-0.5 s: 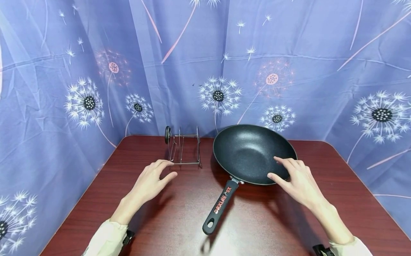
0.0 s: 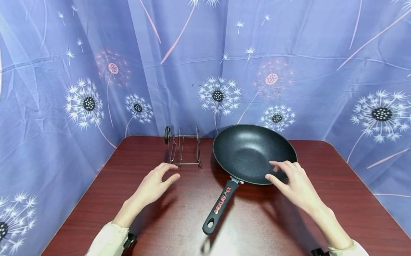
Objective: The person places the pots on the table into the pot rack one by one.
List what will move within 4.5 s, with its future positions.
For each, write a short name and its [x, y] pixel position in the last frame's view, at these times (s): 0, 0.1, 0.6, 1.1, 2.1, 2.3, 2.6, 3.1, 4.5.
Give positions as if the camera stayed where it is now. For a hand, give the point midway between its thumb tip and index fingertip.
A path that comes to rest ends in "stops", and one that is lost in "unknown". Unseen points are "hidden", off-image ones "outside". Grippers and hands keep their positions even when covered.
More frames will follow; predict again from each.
left hand: [181, 172] [182, 172] [187, 174] [194, 179] [209, 182] [213, 183] [217, 183] [223, 183] [232, 184]
right hand: [270, 170] [270, 170] [268, 174] [262, 180] [250, 194] [248, 198] [245, 202] [236, 210] [219, 215]

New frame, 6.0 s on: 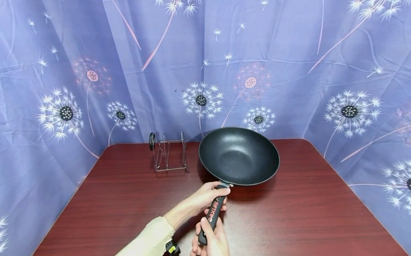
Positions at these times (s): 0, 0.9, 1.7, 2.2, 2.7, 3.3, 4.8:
black wok with long handle: [238, 157] [239, 158] [235, 156] [232, 145] [223, 137] [214, 128] [201, 122]
left hand: [232, 192] [234, 190] [231, 191] [229, 187] [224, 184] [219, 180] [216, 182]
right hand: [207, 214] [214, 217] [211, 221] [210, 221] [205, 227] [208, 215] [209, 223]

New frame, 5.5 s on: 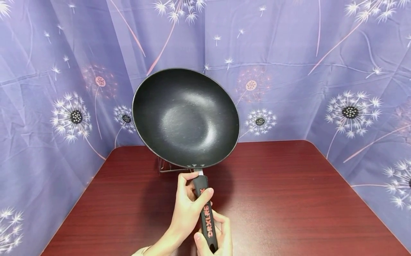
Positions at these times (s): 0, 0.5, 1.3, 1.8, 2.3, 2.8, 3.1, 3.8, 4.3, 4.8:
black wok with long handle: [187, 122] [176, 123] [161, 125] [156, 126] [151, 127] [149, 128] [147, 129] [144, 128] [150, 126] [157, 125]
left hand: [208, 182] [200, 182] [189, 182] [186, 183] [184, 184] [179, 182] [176, 182] [174, 181] [180, 178] [185, 178]
right hand: [205, 222] [201, 222] [192, 221] [189, 222] [187, 222] [185, 222] [183, 221] [183, 220] [186, 218] [189, 218]

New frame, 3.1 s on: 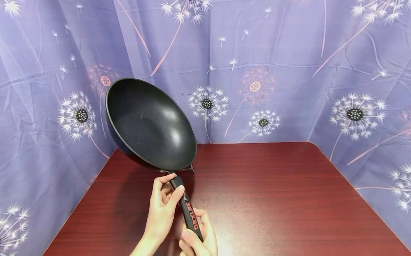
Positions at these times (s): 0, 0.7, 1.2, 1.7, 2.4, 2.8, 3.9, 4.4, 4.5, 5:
black wok with long handle: [152, 128] [150, 127] [156, 126] [163, 125] [168, 125] [170, 124] [172, 120] [176, 121] [178, 122] [180, 125]
left hand: [181, 181] [179, 180] [185, 178] [190, 178] [192, 176] [193, 175] [197, 172] [200, 171] stops
right hand: [188, 221] [188, 219] [191, 217] [194, 218] [194, 215] [191, 215] [193, 210] [194, 208] stops

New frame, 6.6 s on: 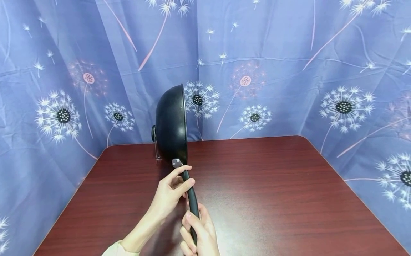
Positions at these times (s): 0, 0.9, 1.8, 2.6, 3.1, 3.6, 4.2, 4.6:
left hand: [195, 173] [197, 169] [198, 169] [196, 170] [197, 160] [192, 163] [182, 161] [168, 161]
right hand: [189, 208] [195, 198] [194, 197] [193, 197] [195, 187] [194, 189] stops

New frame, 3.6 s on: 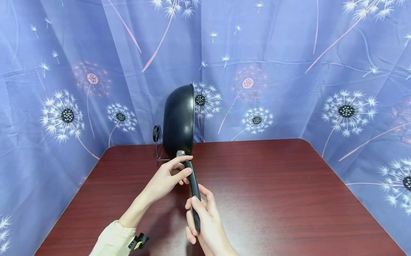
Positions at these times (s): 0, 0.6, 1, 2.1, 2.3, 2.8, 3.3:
left hand: [194, 164] [184, 162] [170, 162] [164, 167] [164, 170] [166, 172] [168, 171]
right hand: [196, 191] [197, 194] [197, 194] [197, 203] [196, 206] [193, 203] [191, 200]

